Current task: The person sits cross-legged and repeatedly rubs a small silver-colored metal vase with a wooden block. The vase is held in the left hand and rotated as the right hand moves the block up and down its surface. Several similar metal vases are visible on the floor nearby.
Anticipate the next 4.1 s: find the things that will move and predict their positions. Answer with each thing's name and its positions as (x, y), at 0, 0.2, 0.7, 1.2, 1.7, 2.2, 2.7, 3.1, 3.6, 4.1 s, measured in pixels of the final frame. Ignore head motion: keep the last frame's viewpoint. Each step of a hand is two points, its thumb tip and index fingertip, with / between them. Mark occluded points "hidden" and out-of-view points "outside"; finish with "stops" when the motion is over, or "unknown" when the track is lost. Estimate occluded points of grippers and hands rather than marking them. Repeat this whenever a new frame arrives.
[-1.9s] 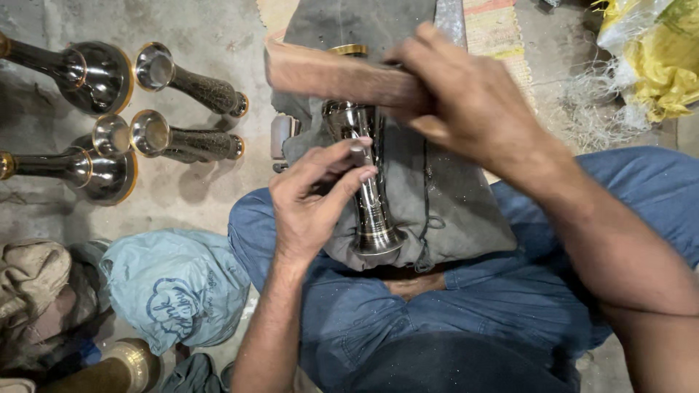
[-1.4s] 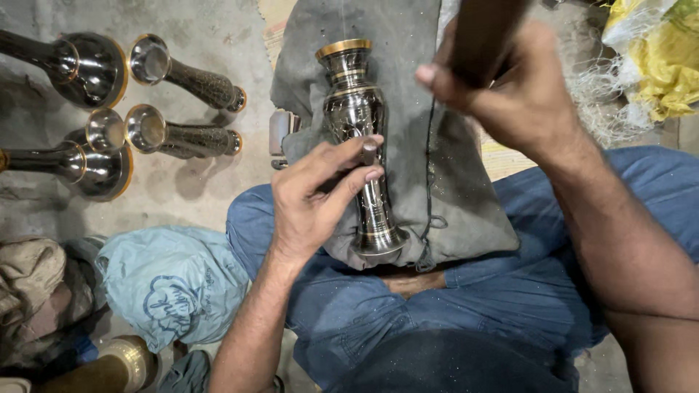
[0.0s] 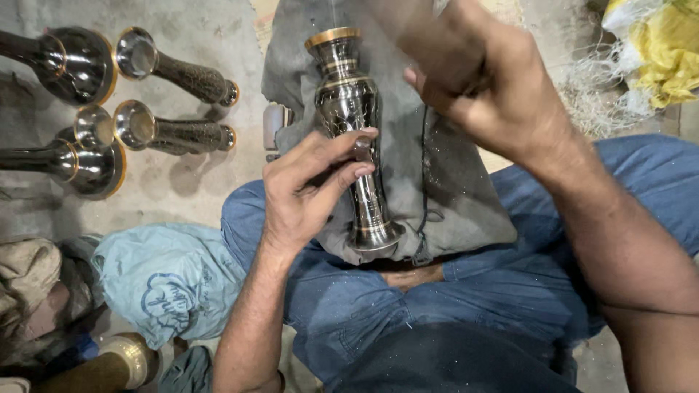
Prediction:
wooden block mallet: (439, 46) (415, 88) (481, 38) (406, 63) (422, 80) (437, 46) (436, 48) (415, 85) (427, 58) (408, 106)
small metal chisel: (362, 147) (359, 147) (352, 146) (353, 147) (350, 144) (347, 142) (345, 145) (345, 146) (345, 145) hidden
left hand: (363, 173)/(358, 139) (359, 172)/(350, 148) (360, 166)/(349, 132) (357, 170)/(349, 139) (354, 162)/(340, 145) (354, 162)/(344, 132) (353, 165)/(344, 134) (351, 165)/(343, 136) (350, 165)/(345, 133) (347, 164)/(347, 148)
right hand: (417, 92)/(432, 62) (408, 108)/(414, 67) (423, 78)/(440, 49) (436, 107)/(430, 76) (437, 73)/(438, 38) (446, 88)/(444, 58) (437, 98)/(440, 67) (439, 105)/(452, 56) (432, 100)/(438, 58) (444, 100)/(445, 61)

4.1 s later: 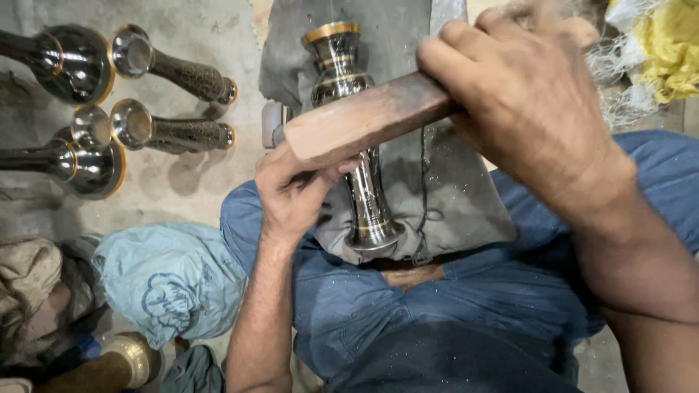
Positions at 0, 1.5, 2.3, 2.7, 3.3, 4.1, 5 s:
wooden block mallet: (406, 104) (390, 66) (423, 32) (393, 79) (387, 93) (406, 59) (408, 67)
left hand: (346, 163)/(346, 147) (360, 153)/(345, 123) (359, 154)/(345, 117) (356, 150)/(346, 126) (356, 150)/(348, 124) (352, 158)/(347, 125) (351, 157)/(348, 127)
right hand: (443, 98)/(443, 58) (418, 78)/(415, 32) (415, 83)/(413, 32) (419, 87)/(422, 43) (422, 86)/(415, 48) (419, 91)/(420, 54) (430, 96)/(440, 59)

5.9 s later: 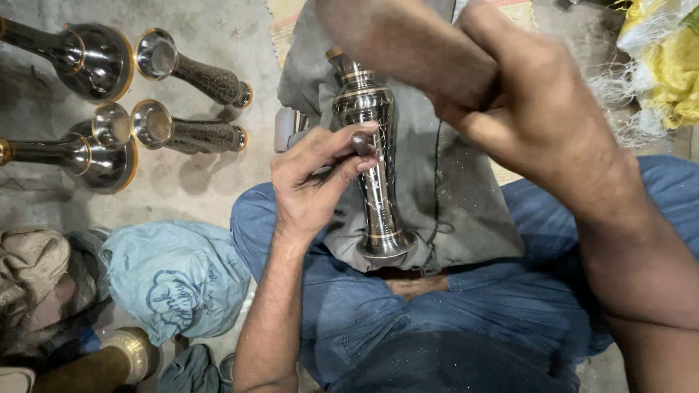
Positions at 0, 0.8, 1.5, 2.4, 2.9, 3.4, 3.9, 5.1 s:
wooden block mallet: (437, 57) (417, 103) (414, 91) (434, 48) (404, 95) (397, 103) (394, 106) (406, 92)
left hand: (366, 161)/(361, 129) (364, 162)/(358, 137) (361, 157)/(354, 135) (359, 152)/(348, 122) (363, 157)/(353, 130) (363, 159)/(359, 135) (346, 161)/(352, 149) (368, 151)/(357, 130)
right hand: (455, 106)/(452, 70) (465, 101)/(460, 71) (444, 107)/(450, 60) (479, 35)/(475, 19) (443, 95)/(439, 55) (438, 90)/(434, 59) (420, 107)/(436, 73) (447, 84)/(443, 48)

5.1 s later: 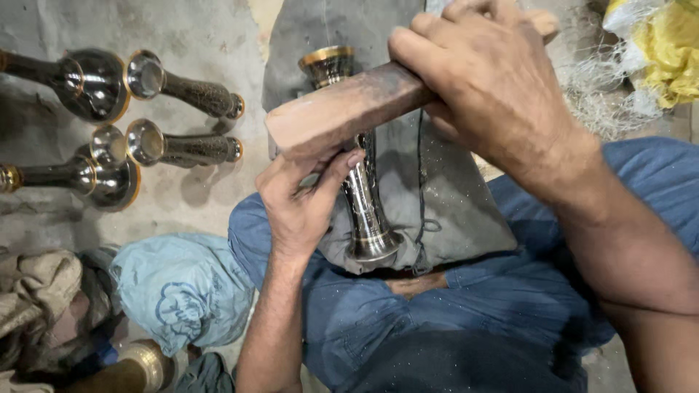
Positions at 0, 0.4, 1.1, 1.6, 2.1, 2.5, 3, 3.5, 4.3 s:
wooden block mallet: (382, 94) (400, 46) (376, 73) (353, 71) (375, 51) (387, 89) (326, 69) (342, 56) (413, 22)
small metal chisel: hidden (348, 136) (349, 138) (286, 152) (335, 136) (321, 137) (306, 137) (311, 141) (340, 120)
left hand: (354, 154)/(341, 135) (354, 160)/(336, 128) (352, 163)/(338, 133) (306, 161)/(286, 139) (351, 154)/(331, 124) (354, 159)/(341, 144) (320, 148)/(307, 119) (326, 152)/(306, 123) (346, 142)/(329, 107)
right hand: (424, 82)/(412, 49) (403, 98)/(403, 67) (412, 96)/(408, 56) (357, 134)/(352, 37) (394, 83)/(404, 26) (429, 90)/(422, 51) (327, 131)/(342, 33) (335, 120)/(343, 32) (440, 27)/outside

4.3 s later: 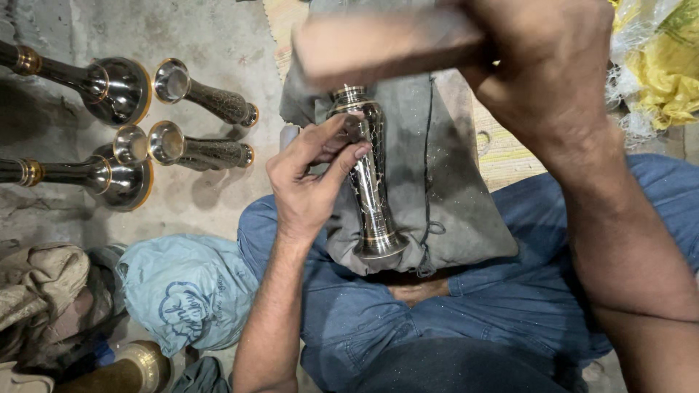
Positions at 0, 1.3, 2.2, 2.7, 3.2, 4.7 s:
wooden block mallet: (426, 39) (406, 63) (390, 93) (469, 34) (443, 43) (428, 49)
right hand: (450, 45)/(454, 4) (417, 87)/(422, 43) (426, 80)/(433, 61) (412, 63)/(438, 45) (420, 76)/(446, 67) (441, 78)/(435, 57)

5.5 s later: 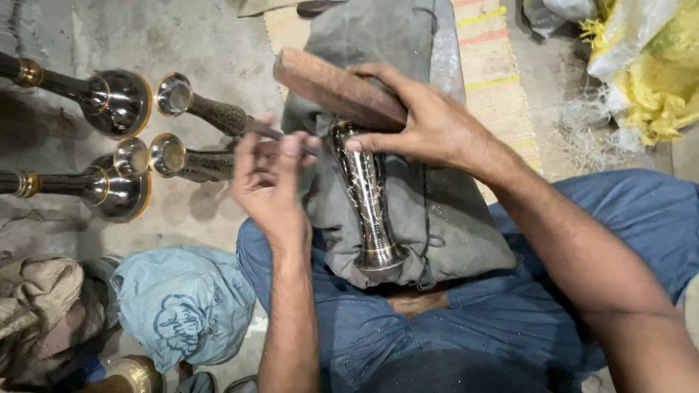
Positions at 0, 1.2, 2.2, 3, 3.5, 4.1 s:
wooden block mallet: (358, 98) (418, 67) (415, 66) (391, 81) (393, 102) (398, 75)
small metal chisel: (273, 134) (353, 131) (353, 134) (350, 134) (346, 135) (342, 136)
left hand: (292, 141)/(273, 121) (363, 148)/(352, 112) (360, 151)/(354, 114) (359, 153)/(355, 117) (355, 152)/(351, 128) (345, 156)/(344, 125)
right hand: (350, 148)/(357, 66) (442, 67)/(450, 48) (427, 87)/(446, 52) (430, 107)/(435, 66) (442, 103)/(436, 72) (433, 104)/(434, 72)

